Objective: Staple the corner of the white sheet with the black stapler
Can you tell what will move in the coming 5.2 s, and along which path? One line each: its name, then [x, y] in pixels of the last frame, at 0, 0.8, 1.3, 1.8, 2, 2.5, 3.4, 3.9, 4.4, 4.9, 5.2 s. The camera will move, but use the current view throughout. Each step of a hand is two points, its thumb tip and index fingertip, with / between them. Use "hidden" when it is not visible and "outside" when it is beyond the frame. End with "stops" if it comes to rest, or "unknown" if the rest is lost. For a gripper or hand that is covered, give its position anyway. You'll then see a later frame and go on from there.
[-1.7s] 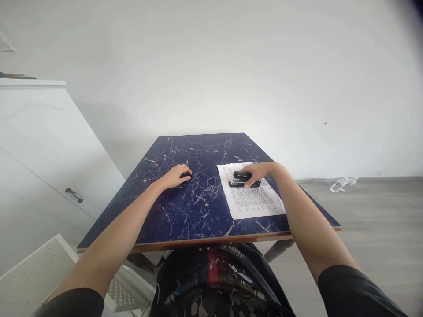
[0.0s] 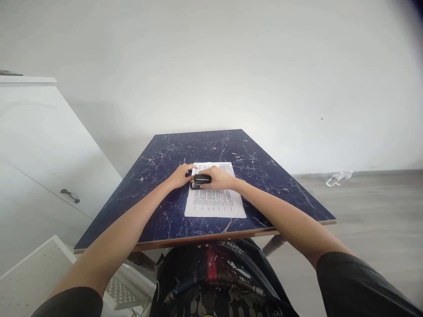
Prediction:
white printed sheet: [214, 189] [198, 173] [205, 185] [200, 178] [200, 176] [197, 174] [197, 173] [198, 173] [196, 173] [198, 180] [202, 182]
black stapler with orange button: [204, 181] [236, 166] [232, 169] [229, 169] [228, 168] [227, 169] [226, 169] [226, 170] [226, 170] [232, 168] [208, 175]
left hand: [194, 177]/[196, 170] [179, 160]/[185, 158] [186, 170]/[193, 168] [187, 167]/[191, 163] [185, 166]/[189, 162] [183, 164]/[186, 160] [183, 164]/[187, 160] [184, 164]/[187, 160] [183, 164]/[186, 161] [186, 172]/[185, 166] [190, 174]/[187, 166]
right hand: [201, 186]/[201, 184] [228, 171]/[231, 170] [221, 161]/[230, 170] [219, 160]/[230, 168] [217, 160]/[229, 169] [218, 160]/[228, 169] [218, 161]/[226, 173] [216, 163]/[224, 174] [217, 161]/[224, 172] [227, 172]/[231, 168] [204, 175]/[211, 175]

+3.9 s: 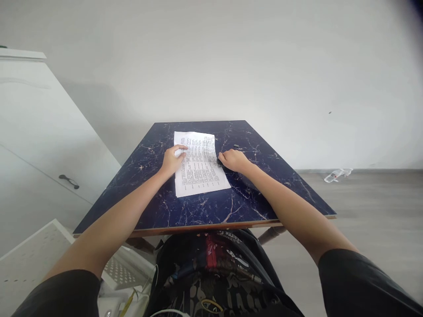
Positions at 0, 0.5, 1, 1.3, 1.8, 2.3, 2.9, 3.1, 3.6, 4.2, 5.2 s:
white printed sheet: [198, 164] [197, 164] [198, 170] [202, 172] [217, 174] [243, 176] [244, 176] [231, 176] [169, 179] [190, 178] [206, 176]
black stapler with orange button: [227, 161] [228, 161] [234, 160] [209, 165] [218, 173] [245, 176] [245, 176] [234, 176] [169, 179] [191, 179] [207, 160]
left hand: [184, 153]/[188, 150] [183, 153]/[187, 150] [186, 162]/[185, 156] [191, 164]/[187, 156] [183, 156]/[182, 154] [182, 156]/[182, 155] [171, 149]/[175, 150] [148, 147]/[152, 147] unknown
right hand: [218, 154]/[225, 165] [219, 152]/[225, 163] [229, 163]/[232, 160] [205, 165]/[212, 166] [214, 174]/[215, 171] [248, 143]/[244, 155] [225, 153]/[228, 146] [214, 153]/[217, 145] [158, 155]/[168, 146] [184, 168]/[176, 160] [209, 163]/[206, 160]

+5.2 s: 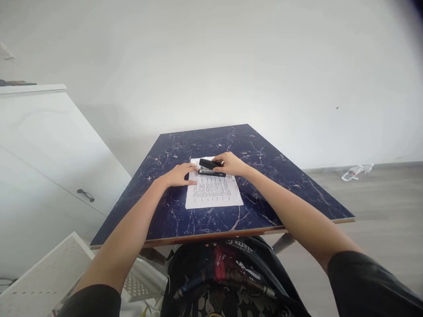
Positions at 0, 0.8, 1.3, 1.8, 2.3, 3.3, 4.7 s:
black stapler with orange button: [212, 167] [205, 169] [205, 170] [205, 170] [207, 169] [205, 162] [209, 172]
left hand: [197, 184]/[200, 172] [198, 176]/[197, 166] [199, 175]/[199, 166] [195, 167]/[198, 165] [196, 165]/[198, 163] [189, 160]/[192, 161] [204, 170]/[204, 162]
right hand: [213, 170]/[211, 167] [218, 163]/[217, 163] [215, 168]/[212, 166] [217, 168]/[212, 166] [209, 173]/[212, 171] [211, 166]/[206, 166] [204, 173]/[204, 172]

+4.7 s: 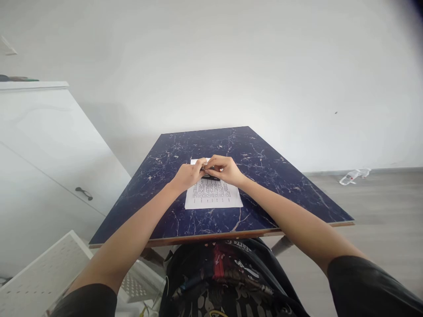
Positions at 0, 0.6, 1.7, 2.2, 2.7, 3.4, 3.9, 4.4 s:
left hand: [205, 170]/[205, 162] [173, 161]/[174, 158] [178, 163]/[178, 159] [178, 163]/[180, 157] [179, 163]/[180, 157] [178, 163]/[180, 163] [190, 164]/[189, 163] [193, 172]/[195, 170]
right hand: [206, 173]/[206, 172] [246, 159]/[242, 159] [243, 159]/[238, 153] stops

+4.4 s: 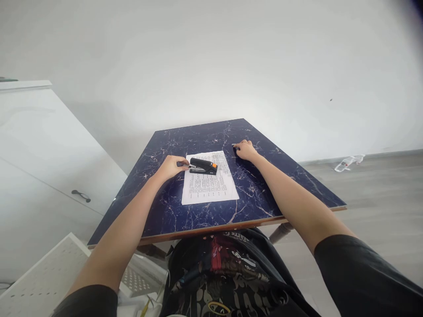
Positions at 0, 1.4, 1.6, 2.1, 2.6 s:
right hand: [238, 150]/[233, 147] [237, 151]/[233, 147] [237, 151]/[233, 147] [237, 152]/[233, 147] [218, 150]/[215, 151]

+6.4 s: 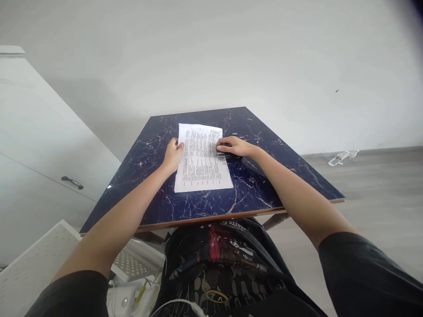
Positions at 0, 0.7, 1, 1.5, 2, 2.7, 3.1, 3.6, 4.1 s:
black stapler with orange button: [227, 151] [222, 150] [221, 151] [220, 153] [231, 148] [214, 147] [204, 159] stops
left hand: [183, 144]/[183, 143] [185, 145]/[185, 144] [184, 145]/[185, 144] [184, 146]/[184, 145] [183, 151]/[181, 142] [200, 164]/[201, 153] [198, 171]/[202, 154] [192, 174]/[200, 152] [192, 173]/[199, 151]
right hand: [218, 148]/[218, 151] [212, 142]/[219, 153] [212, 143]/[219, 154] [209, 149]/[218, 158] [221, 137]/[226, 146] [212, 150]/[217, 149] [202, 163]/[207, 160] [214, 157]/[209, 157] [206, 167]/[203, 162]

